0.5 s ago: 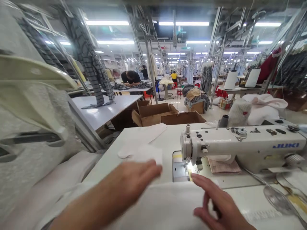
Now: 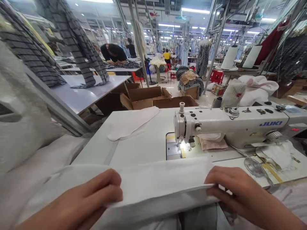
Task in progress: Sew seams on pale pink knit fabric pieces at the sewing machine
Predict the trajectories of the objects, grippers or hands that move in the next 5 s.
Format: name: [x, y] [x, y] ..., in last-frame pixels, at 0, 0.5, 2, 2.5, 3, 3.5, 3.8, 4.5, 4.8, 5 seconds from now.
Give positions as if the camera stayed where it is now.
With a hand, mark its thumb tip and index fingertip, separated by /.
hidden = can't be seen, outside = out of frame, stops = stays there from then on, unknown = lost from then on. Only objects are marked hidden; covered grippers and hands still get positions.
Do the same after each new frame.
large pale pink fabric panel: [139, 178] [139, 178] [139, 178] [139, 178] [139, 178] [119, 156] [119, 159] [148, 151] [151, 144] [148, 146]
small pale pink pocket piece: [161, 199] [188, 178] [193, 183] [183, 189] [174, 194] [175, 185] [175, 183] [192, 169] [190, 169] [189, 170]
right hand: [208, 193]/[207, 194] [222, 198]/[219, 189] [238, 174]/[230, 167] unknown

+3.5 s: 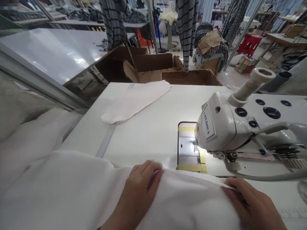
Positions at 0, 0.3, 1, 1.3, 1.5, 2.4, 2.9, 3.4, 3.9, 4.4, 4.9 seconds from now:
large pale pink fabric panel: [82, 195] [74, 213] [145, 184] [150, 172] [145, 174] [134, 199] [138, 188] [145, 151] [141, 156] [144, 156] [149, 158]
small pale pink pocket piece: [189, 201] [191, 206] [216, 185] [214, 185] [212, 185] [211, 178] [205, 176] [183, 195] [177, 200] [185, 188] [189, 191]
left hand: [157, 171]/[161, 176] [160, 175]/[169, 175] [199, 162]/[202, 154] [198, 159]/[200, 152] [197, 158]/[199, 153] [198, 159]/[200, 153] [171, 166]/[173, 154] [197, 152]/[194, 148] [195, 157]/[191, 144] [163, 203]/[181, 200] [196, 197]/[200, 194]
right hand: [227, 190]/[225, 189] [225, 185]/[221, 184] [251, 158]/[245, 157] [254, 158]/[247, 154] [251, 157]/[246, 153] [247, 157]/[244, 153] [257, 163]/[246, 156] outside/[195, 214] outside/[190, 218] outside/[203, 221] [214, 229]/[204, 217]

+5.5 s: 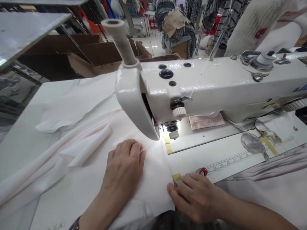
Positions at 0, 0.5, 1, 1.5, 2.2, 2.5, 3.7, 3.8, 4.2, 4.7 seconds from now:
large pale pink fabric panel: [84, 157] [83, 156] [80, 160] [85, 155] [74, 159] [72, 150] [77, 136] [76, 135] [75, 141] [46, 164]
small pale pink pocket piece: [151, 176] [152, 184] [148, 177] [158, 188] [143, 159] [142, 160] [120, 125] [121, 118] [127, 110] [120, 141]
red-handled thread snips: [201, 172] [198, 176] [188, 180] [202, 173] [201, 172] [196, 156] [199, 126] [200, 124] [190, 140] [173, 168]
left hand: [144, 149]/[144, 150] [156, 152]/[160, 142] [152, 148]/[160, 136] [160, 163]/[164, 153] [155, 175]/[165, 169] [154, 162]/[161, 160] [154, 142]/[159, 140] [150, 138]/[159, 137] [148, 135]/[153, 135] [122, 194]/[135, 175]
right hand: [179, 196]/[169, 188] [167, 208]/[160, 196] [142, 212]/[141, 200] [177, 194]/[169, 187] [175, 183]/[167, 181] [174, 172]/[163, 165] unknown

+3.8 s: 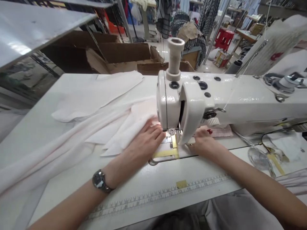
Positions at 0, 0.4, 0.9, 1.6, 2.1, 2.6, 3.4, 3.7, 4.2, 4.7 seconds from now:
large pale pink fabric panel: [96, 128] [93, 134] [66, 152] [76, 176] [72, 179] [69, 183] [67, 184] [65, 186] [58, 162] [28, 201]
small pale pink pocket piece: [137, 117] [142, 110] [133, 139] [134, 150] [132, 152] [144, 182] [125, 177] [121, 178] [132, 164] outside
red-handled thread snips: [209, 132] [199, 146] [182, 172] hidden hidden outside hidden hidden hidden [214, 201]
left hand: [161, 140]/[169, 139] [158, 136]/[163, 137] [132, 193]/[144, 175] [136, 224]/[150, 198] [125, 223]/[146, 206] [149, 189]/[159, 180] [157, 190]/[164, 179] [155, 184]/[163, 173] [72, 183]/[100, 166] [110, 177]/[102, 203]
right hand: [187, 138]/[187, 143] [191, 139]/[185, 135] [182, 176]/[176, 165] [153, 186]/[162, 180] [153, 193]/[165, 183] outside [166, 169]/[174, 168] [167, 168]/[174, 166] [171, 197]/[166, 185] [195, 223]/outside

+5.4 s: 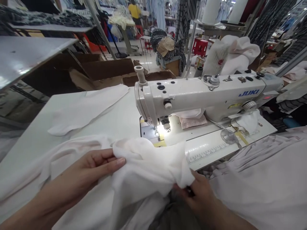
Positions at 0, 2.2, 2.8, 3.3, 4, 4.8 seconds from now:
large pale pink fabric panel: [101, 185] [29, 197] [89, 168] [99, 159] [97, 162] [95, 163]
small pale pink pocket piece: [151, 163] [139, 198] [168, 159] [172, 151] stops
left hand: [127, 159]/[126, 166] [122, 175]/[125, 173] [148, 151]/[150, 145] [155, 138]/[155, 134] stops
right hand: [180, 184]/[180, 186] [189, 178]/[187, 169] [186, 138]/[187, 141] [193, 125]/[191, 127] [195, 123]/[192, 123] [194, 123]/[190, 122]

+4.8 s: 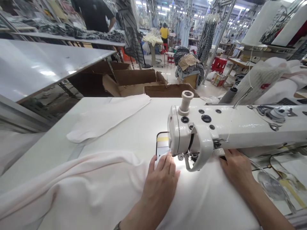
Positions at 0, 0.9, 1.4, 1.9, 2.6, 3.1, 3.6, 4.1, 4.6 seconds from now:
large pale pink fabric panel: [103, 192] [106, 176] [111, 178] [116, 181] [115, 182] [116, 180] [115, 179] [115, 180] [108, 181]
small pale pink pocket piece: [197, 192] [190, 193] [162, 210] [159, 192] [162, 190] [171, 221] [160, 192] [160, 187] [166, 224]
left hand: [175, 169]/[174, 160] [171, 174]/[173, 159] [183, 173]/[171, 157] [186, 229]/[179, 204] [181, 227]/[182, 214] [177, 188]/[177, 167] outside/[184, 209] [171, 221]/[181, 206] [175, 189]/[179, 170]
right hand: [223, 154]/[217, 150] [220, 176]/[215, 176] [191, 228]/[183, 222] outside/[184, 223] outside/[185, 227] outside outside/[185, 224] outside/[182, 225] outside

